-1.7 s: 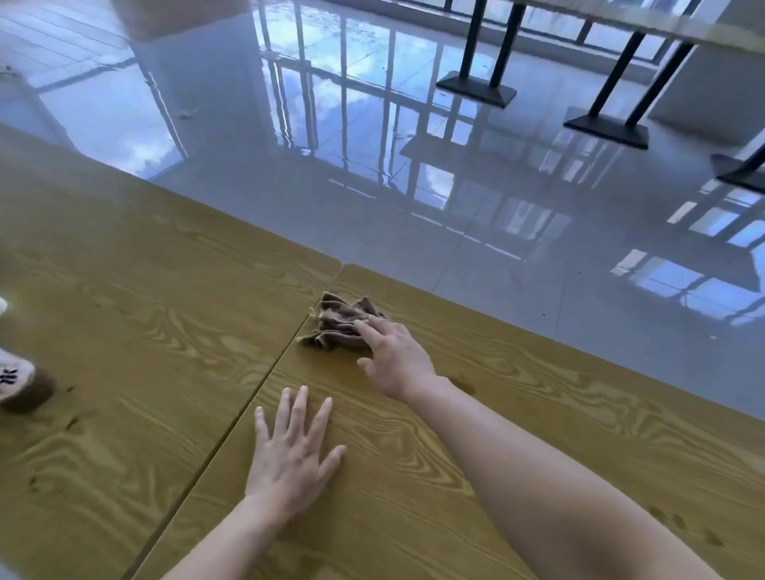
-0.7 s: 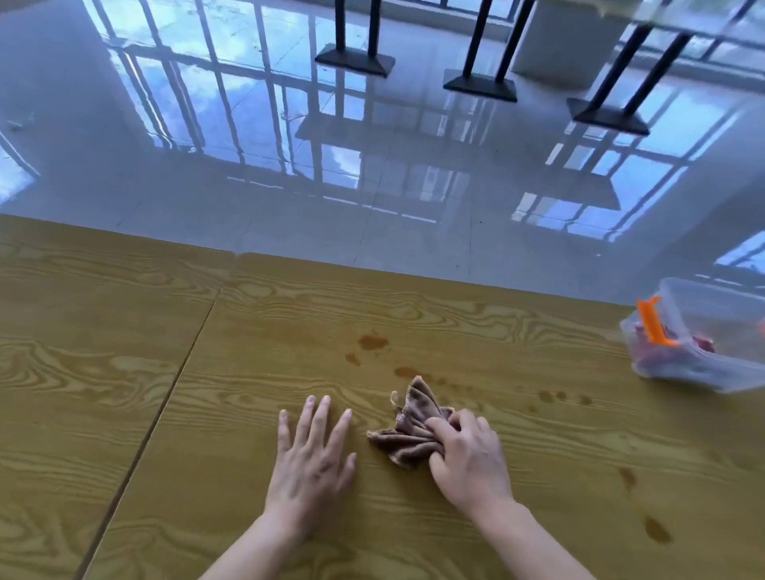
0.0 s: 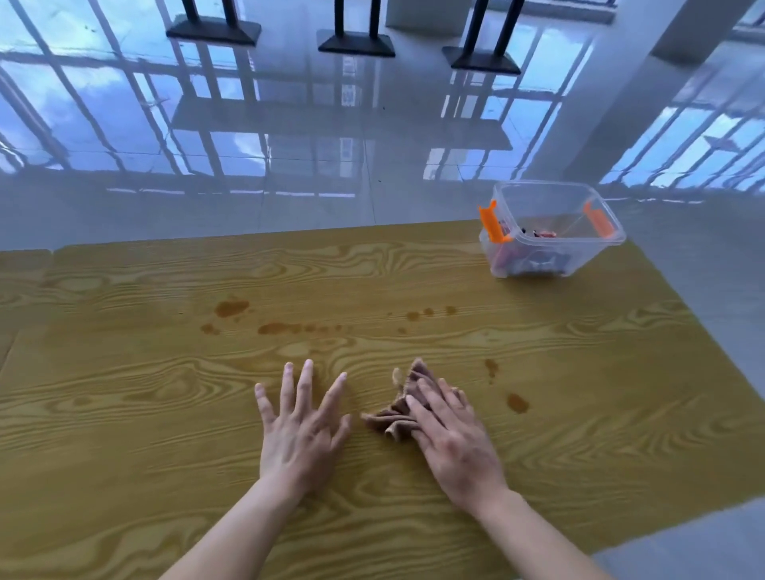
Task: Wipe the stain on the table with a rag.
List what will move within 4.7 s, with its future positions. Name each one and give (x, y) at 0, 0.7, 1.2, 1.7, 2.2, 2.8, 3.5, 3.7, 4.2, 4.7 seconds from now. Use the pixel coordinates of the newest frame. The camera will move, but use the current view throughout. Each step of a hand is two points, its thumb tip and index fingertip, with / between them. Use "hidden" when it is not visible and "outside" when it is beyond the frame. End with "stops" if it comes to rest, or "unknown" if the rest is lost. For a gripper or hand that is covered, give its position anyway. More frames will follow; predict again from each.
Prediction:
brown rag: (409, 403) (492, 431) (508, 413) (512, 369) (502, 335) (451, 350) (473, 320) (438, 310) (419, 342) (407, 351)
left hand: (347, 416)/(339, 373) (371, 412)/(353, 368) stops
right hand: (414, 427)/(411, 395) (496, 466)/(500, 428) (512, 442)/(513, 406) (515, 394)/(519, 364) (493, 353)/(501, 331) (449, 380)/(451, 352) (480, 337)/(479, 311) (443, 331)/(440, 307) (428, 370)/(423, 340) (412, 380)/(402, 351)

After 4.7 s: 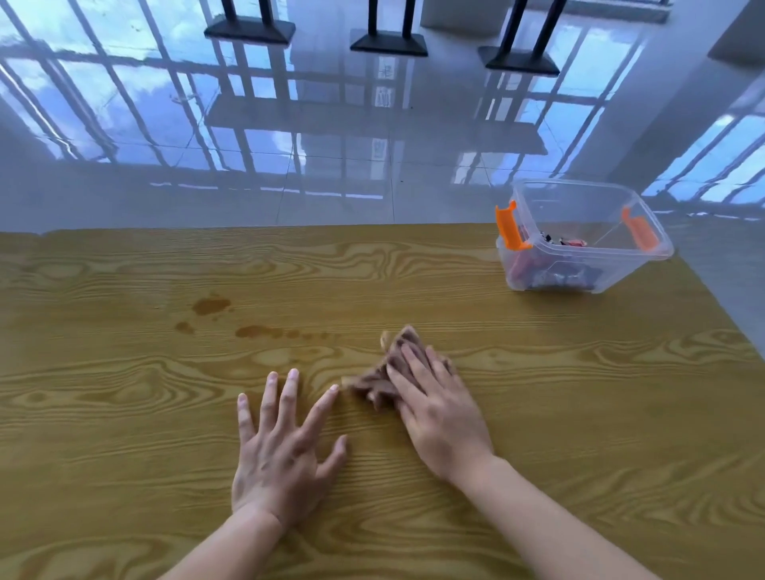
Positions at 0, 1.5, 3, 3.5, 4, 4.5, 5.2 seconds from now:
brown rag: (396, 367) (344, 382) (326, 306) (300, 295) (275, 291) (236, 284) (181, 365)
left hand: (345, 440)/(334, 387) (211, 407)/(190, 362) (210, 407)/(191, 362) (201, 407)/(195, 372) (202, 405)/(190, 371) (117, 401)/(95, 359) (89, 403)/(92, 365)
right hand: (399, 402)/(390, 367) (356, 412)/(354, 371) (321, 324)/(328, 294) (291, 310)/(297, 285) (264, 308)/(270, 282) (224, 306)/(230, 280) (195, 388)/(182, 361)

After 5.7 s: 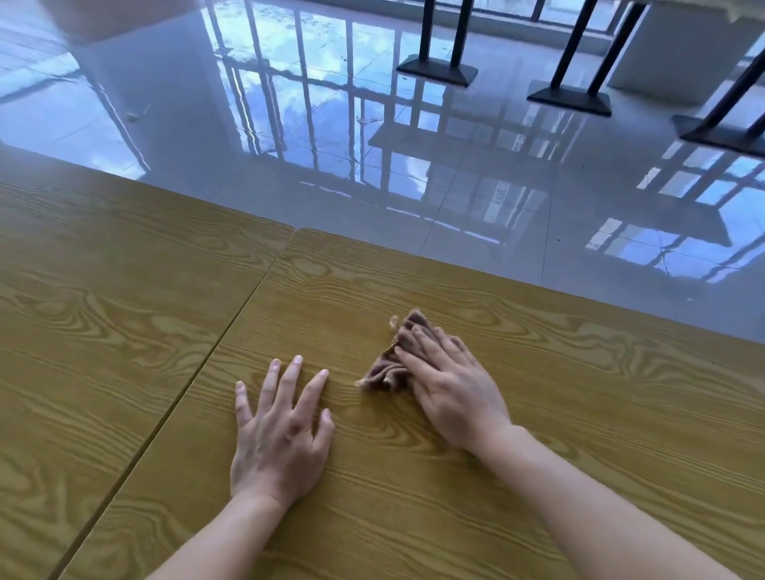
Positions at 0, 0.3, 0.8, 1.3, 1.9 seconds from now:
brown rag: (400, 353) (405, 286) (358, 257) (447, 348) (361, 372)
left hand: (326, 412)/(323, 373) (326, 413)/(325, 374) (328, 419)/(323, 383) (329, 418)/(325, 382) (347, 410)/(362, 359)
right hand: (410, 373)/(399, 343) (395, 300)/(396, 278) (346, 266)/(345, 251) (443, 379)/(445, 350) (381, 420)/(374, 369)

